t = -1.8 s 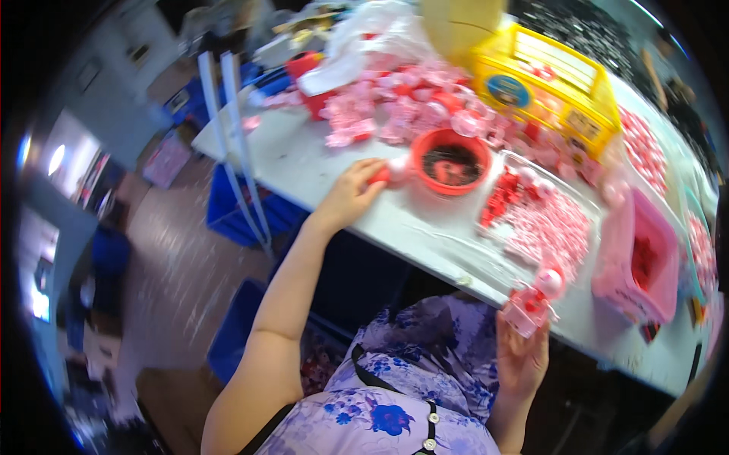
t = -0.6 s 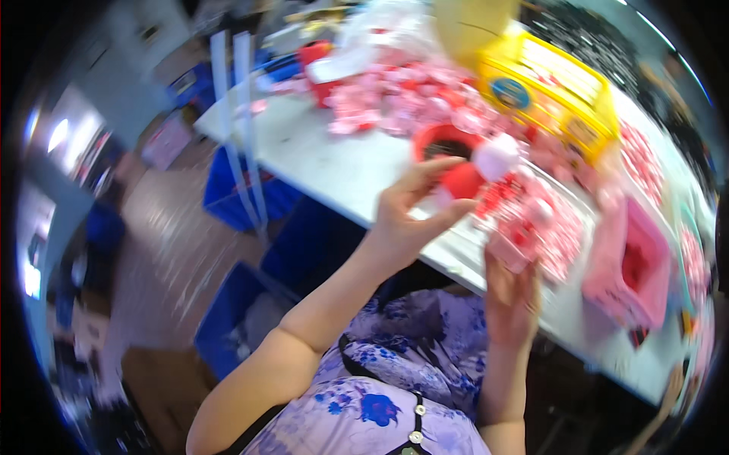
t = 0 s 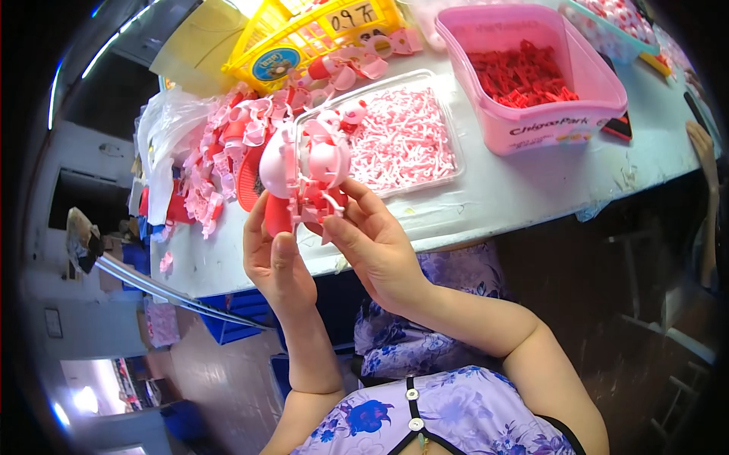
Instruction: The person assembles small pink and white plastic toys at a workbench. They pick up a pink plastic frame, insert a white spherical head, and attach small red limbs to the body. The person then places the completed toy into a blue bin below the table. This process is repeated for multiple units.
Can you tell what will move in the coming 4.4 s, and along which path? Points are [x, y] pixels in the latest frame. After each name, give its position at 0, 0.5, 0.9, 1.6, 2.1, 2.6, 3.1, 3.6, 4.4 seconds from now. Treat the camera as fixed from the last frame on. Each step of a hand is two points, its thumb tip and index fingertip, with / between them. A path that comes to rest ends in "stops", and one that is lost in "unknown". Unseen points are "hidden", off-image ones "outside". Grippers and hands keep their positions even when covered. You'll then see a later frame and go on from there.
pink and red pig toy back shell: [278, 184] [284, 180] [309, 177] [313, 179] [321, 179] [329, 181] [320, 183] [286, 192] [294, 186]
pink and red pig toy front shell with limbs: [322, 177] [324, 176] [341, 170] [360, 162] [369, 159] [359, 169] [349, 178] [330, 184] [333, 182]
left hand: [280, 237]/[263, 193] [286, 233]/[267, 188] [325, 220]/[285, 180] [339, 226]/[296, 183] [345, 225]/[301, 183] [348, 226]/[306, 186] [339, 235]/[298, 197] [274, 246]/[273, 202] [299, 237]/[279, 192]
right hand: [330, 219]/[329, 176] [324, 221]/[330, 173] [344, 213]/[349, 171] [363, 199]/[358, 174] [370, 199]/[363, 174] [372, 209]/[374, 173] [346, 222]/[347, 180] [327, 236]/[334, 185] [324, 234]/[336, 181]

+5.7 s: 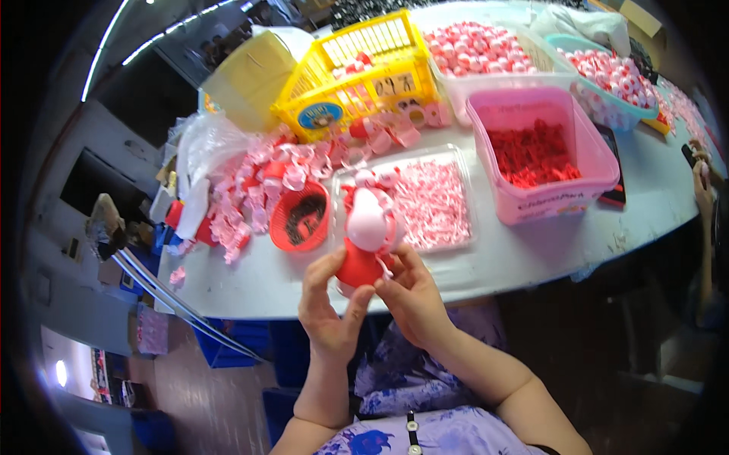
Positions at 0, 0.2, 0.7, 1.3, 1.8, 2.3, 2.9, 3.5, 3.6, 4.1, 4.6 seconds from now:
pink and red pig toy back shell: [362, 241] [351, 242] [341, 239] [348, 242] [344, 246] [350, 244] [388, 230] [379, 230] [370, 234] [376, 240] [376, 273]
pink and red pig toy front shell with limbs: [386, 239] [378, 242] [373, 243] [379, 243] [376, 249] [382, 247] [397, 231] [387, 231] [378, 237] [388, 243] [384, 276]
left hand: [372, 288]/[338, 252] [357, 287]/[326, 251] [335, 284]/[322, 243] [337, 284]/[328, 245] [344, 296]/[326, 248] [348, 291]/[332, 245] [383, 278]/[360, 237] [367, 283]/[344, 243] [357, 280]/[339, 243] [374, 282]/[357, 246] [384, 309]/[352, 269]
right hand: [374, 284]/[378, 246] [365, 284]/[372, 243] [359, 289]/[373, 242] [364, 286]/[377, 245] [356, 300]/[374, 250] [358, 297]/[380, 248] [396, 268]/[400, 231] [405, 268]/[393, 247] [379, 272]/[379, 240] [378, 278]/[386, 242] [377, 306]/[380, 257]

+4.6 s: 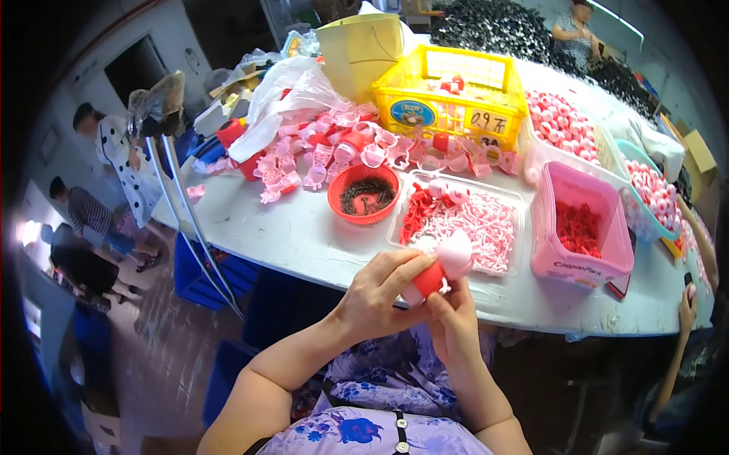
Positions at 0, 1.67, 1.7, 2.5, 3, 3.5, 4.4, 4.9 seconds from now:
pink and red pig toy back shell: [439, 267] [406, 407] [406, 407] [436, 372] [451, 374] [451, 377] [427, 392] [421, 391]
pink and red pig toy front shell with limbs: [444, 273] [408, 409] [408, 408] [438, 372] [452, 375] [451, 377] [427, 392] [421, 391]
left hand: [430, 301]/[433, 255] [392, 423]/[404, 396] [393, 423]/[404, 395] [417, 383]/[422, 365] [437, 392]/[441, 370] [443, 398]/[446, 376] [421, 396]/[435, 364] [404, 396]/[408, 380]
right hand: [428, 296]/[437, 257] [415, 417]/[418, 398] [414, 417]/[418, 398] [464, 367]/[460, 349] [483, 361]/[464, 349] [477, 365]/[464, 352] [428, 379]/[431, 367] [426, 403]/[424, 381]

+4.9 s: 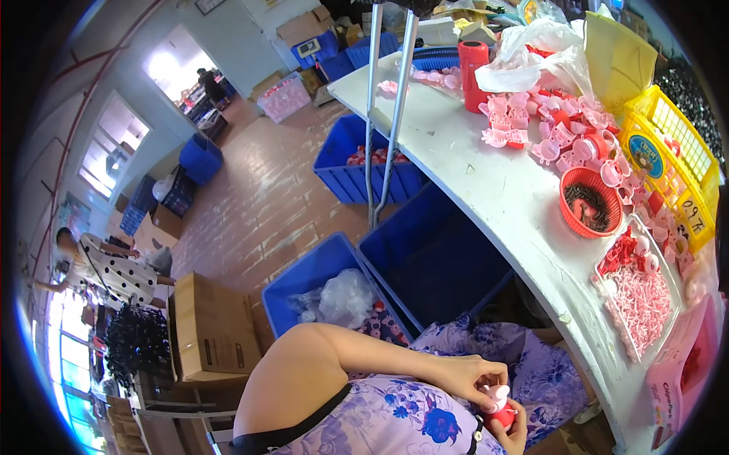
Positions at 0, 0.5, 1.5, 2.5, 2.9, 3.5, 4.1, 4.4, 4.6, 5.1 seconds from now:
pink and red pig toy back shell: [500, 408] [490, 410] [482, 411] [483, 405] [484, 404] [669, 239] hidden hidden hidden hidden
pink and red pig toy front shell with limbs: [500, 408] [490, 410] [482, 411] [483, 405] [484, 404] [669, 239] hidden hidden hidden hidden
left hand: [490, 406]/[501, 392] [480, 403]/[494, 394] [472, 416]/[488, 401] [476, 413]/[498, 395] [477, 396]/[490, 390] [668, 200]/[667, 214] [637, 221]/[641, 208] [462, 179]/[478, 187] [405, 245]/[407, 263] [397, 292]/[387, 294]
right hand: [491, 420]/[505, 399] [485, 425]/[502, 407] [471, 425]/[493, 406] [469, 425]/[497, 405] [473, 423]/[496, 405] [521, 400]/[539, 389] [529, 393]/[532, 388] [529, 394]/[532, 389] [531, 399]/[533, 392] [537, 400]/[539, 393]

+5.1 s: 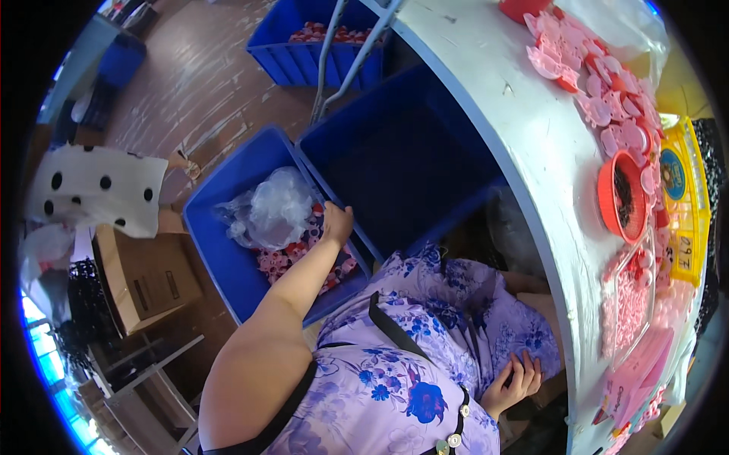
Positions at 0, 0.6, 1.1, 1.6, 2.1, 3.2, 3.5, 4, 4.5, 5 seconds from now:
empty blue bin: [399, 162] [400, 160] [419, 149] stops
pink and red toy half shell: hidden hidden [305, 154] [305, 154] [305, 154] [305, 154] [301, 158] [304, 156] [349, 189] [351, 178]
silver metal crutch: [355, 28] [355, 28] [355, 28] [355, 28] [355, 28] [355, 28] [355, 28] [355, 28] [370, 65] [380, 22]
left hand: [347, 205]/[334, 206] [353, 204]/[347, 197] [347, 181]/[329, 165] [338, 209]/[335, 201] [351, 181]/[346, 179] [323, 160]/[311, 164] [318, 165]/[309, 169] [315, 170]/[307, 167] [357, 196]/[357, 198] [360, 191]/[361, 201]
right hand: [511, 364]/[513, 356] [511, 354]/[513, 347] [512, 361]/[518, 353] [487, 183]/[513, 127] [440, 77]/[457, 29] [566, 181]/[584, 166] [548, 151]/[562, 136] [547, 153]/[557, 140] [539, 149]/[544, 137] [438, 88]/[461, 56]

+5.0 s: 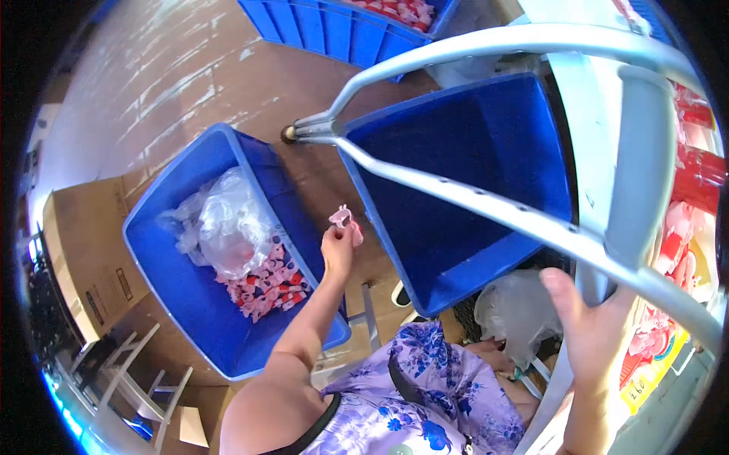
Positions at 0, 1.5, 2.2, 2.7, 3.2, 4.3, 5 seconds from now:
blue bin with toy parts and plastic bag: [231, 253] [256, 245] [259, 261] [259, 275] stops
pink and red toy half shell: [345, 224] [342, 212] [336, 293] [360, 317] [525, 227] [491, 143] [416, 361]
silver metal crutch: [604, 159] [617, 92] [652, 112] [653, 57] [647, 107] hidden hidden
left hand: [350, 225]/[348, 235] [328, 205]/[333, 205] [320, 282]/[314, 285] [337, 292]/[334, 296] [487, 154]/[483, 144] [447, 102]/[431, 97] [376, 272]/[369, 266]
right hand: [559, 274]/[610, 227] [646, 187]/[650, 142] [628, 141]/[625, 128] [654, 61]/[629, 67] [650, 146]/[612, 115] unknown

